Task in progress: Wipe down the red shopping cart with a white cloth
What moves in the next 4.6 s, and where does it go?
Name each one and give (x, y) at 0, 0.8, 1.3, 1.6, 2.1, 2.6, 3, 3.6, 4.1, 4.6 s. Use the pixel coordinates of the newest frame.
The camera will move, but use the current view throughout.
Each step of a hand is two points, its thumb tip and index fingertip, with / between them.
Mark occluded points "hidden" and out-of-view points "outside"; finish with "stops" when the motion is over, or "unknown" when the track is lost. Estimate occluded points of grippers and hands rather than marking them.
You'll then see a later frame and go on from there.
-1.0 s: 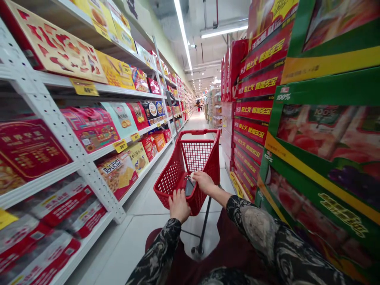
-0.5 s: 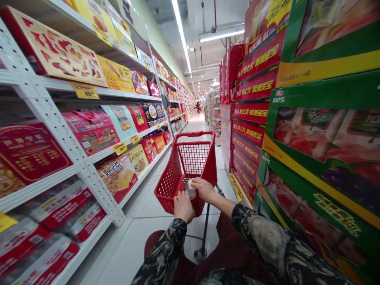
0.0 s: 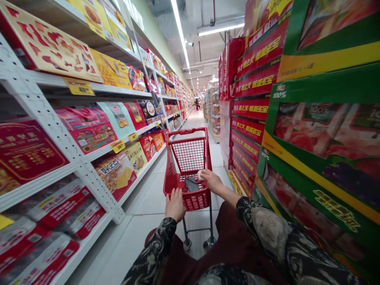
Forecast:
red shopping cart: (188, 173) (185, 173) stops
white cloth: (200, 175) (198, 182) (195, 183) (195, 182) (187, 186) (179, 189) (184, 187) (169, 191) (174, 190) (179, 189)
left hand: (181, 206)/(180, 189) (188, 206)/(185, 188) (186, 208)/(185, 189) (179, 206)/(178, 190) (176, 208)/(173, 191) (176, 206)/(173, 190) (172, 203)/(170, 188) (171, 197)/(167, 185) (172, 201)/(170, 186) (173, 205)/(172, 188)
right hand: (201, 179)/(197, 180) (201, 186)/(198, 186) (197, 187)/(194, 187) (198, 187)/(194, 185) (189, 191)/(186, 190) (183, 195)/(179, 193) (189, 193)/(184, 190) (172, 200)/(167, 195) (174, 201)/(169, 195) (183, 197)/(178, 192)

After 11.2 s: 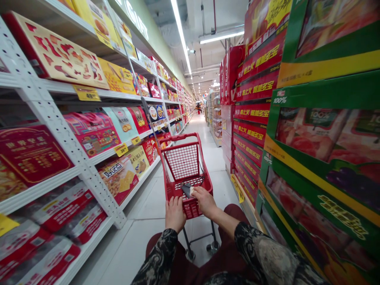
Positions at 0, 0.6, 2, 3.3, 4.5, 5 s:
white cloth: (192, 191) (192, 191) (192, 193) (197, 188) (202, 185) (188, 192)
right hand: (196, 196)/(190, 196) (196, 197)/(190, 196) (197, 198)/(190, 198) (201, 192)/(196, 191) (207, 193)/(199, 187) (193, 200)/(187, 195)

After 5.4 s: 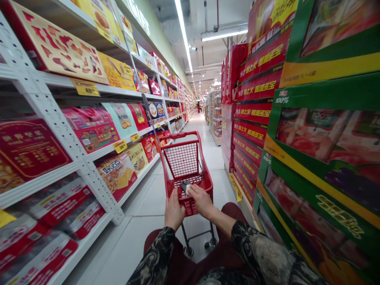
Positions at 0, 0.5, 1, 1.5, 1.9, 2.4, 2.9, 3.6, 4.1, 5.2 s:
red shopping cart: (186, 177) (186, 178) (187, 174) (185, 172) (185, 172) (184, 172) (183, 171) (185, 170) (185, 170) (189, 166)
white cloth: (188, 188) (188, 188) (190, 184) (188, 181) (189, 180) (172, 196) (170, 192) (183, 191) (194, 187) (197, 187)
left hand: (179, 207)/(177, 188) (178, 206)/(175, 188) (175, 199)/(175, 185) (172, 211)/(172, 193) (173, 210)/(172, 193) (170, 216)/(167, 198) (171, 214)/(168, 196) (182, 212)/(180, 194) (189, 212)/(187, 193) (192, 208)/(191, 190)
right hand: (192, 195)/(186, 190) (192, 196)/(186, 190) (191, 187)/(190, 188) (190, 185)/(187, 184) (193, 186)/(188, 181) (173, 204)/(169, 202) (177, 200)/(170, 196) (186, 199)/(181, 196) (200, 195)/(193, 192) (201, 194)/(198, 189)

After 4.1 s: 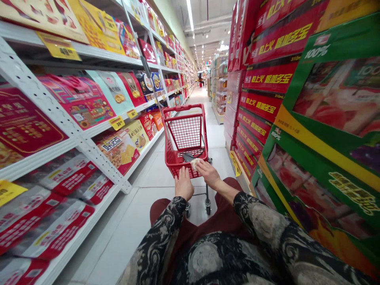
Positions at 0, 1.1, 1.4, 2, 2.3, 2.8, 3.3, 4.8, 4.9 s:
red shopping cart: (185, 146) (190, 143) (190, 142) (188, 144) (187, 148) (187, 147) (184, 149) (178, 154) (179, 154)
white cloth: (195, 164) (198, 163) (197, 164) (197, 156) (196, 160) (208, 155) (194, 162) stops
left hand: (189, 186)/(187, 169) (193, 182)/(192, 166) (190, 178)/(189, 163) (180, 174)/(179, 161) (182, 178)/(181, 164) (193, 181)/(192, 166) (194, 183)/(194, 167) (193, 171)/(192, 168) (193, 170)/(191, 166)
right hand: (201, 171)/(194, 168) (202, 170)/(198, 165) (203, 170)/(198, 165) (203, 163)/(198, 157) (201, 165)/(196, 159) (212, 158)/(208, 152) (199, 168)/(192, 162) (197, 172)/(192, 166) (201, 172)/(195, 165)

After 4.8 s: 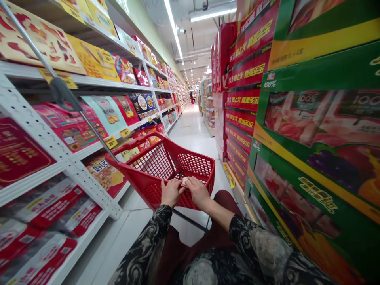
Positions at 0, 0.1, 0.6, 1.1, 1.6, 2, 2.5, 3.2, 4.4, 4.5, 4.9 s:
white cloth: (185, 181) (186, 180) (199, 168) (207, 168) (211, 167) (195, 170) (197, 170) (204, 165) (183, 167) (182, 168) (167, 170)
left hand: (184, 186)/(183, 183) (184, 185)/(183, 181) (190, 184)/(186, 174) (184, 190)/(183, 173) (184, 190)/(184, 174) (184, 190)/(184, 174) (184, 189)/(185, 174) (179, 188)/(179, 172) (192, 178)/(190, 165) (193, 178)/(191, 168) (170, 176)/(171, 171)
right hand: (189, 187)/(183, 181) (192, 187)/(186, 180) (208, 174)/(201, 167) (214, 172)/(207, 166) (215, 174)/(208, 168) (203, 180)/(194, 172) (205, 181)/(197, 172) (210, 176)/(202, 167) (192, 182)/(188, 171) (193, 184)/(188, 173) (200, 187)/(192, 175)

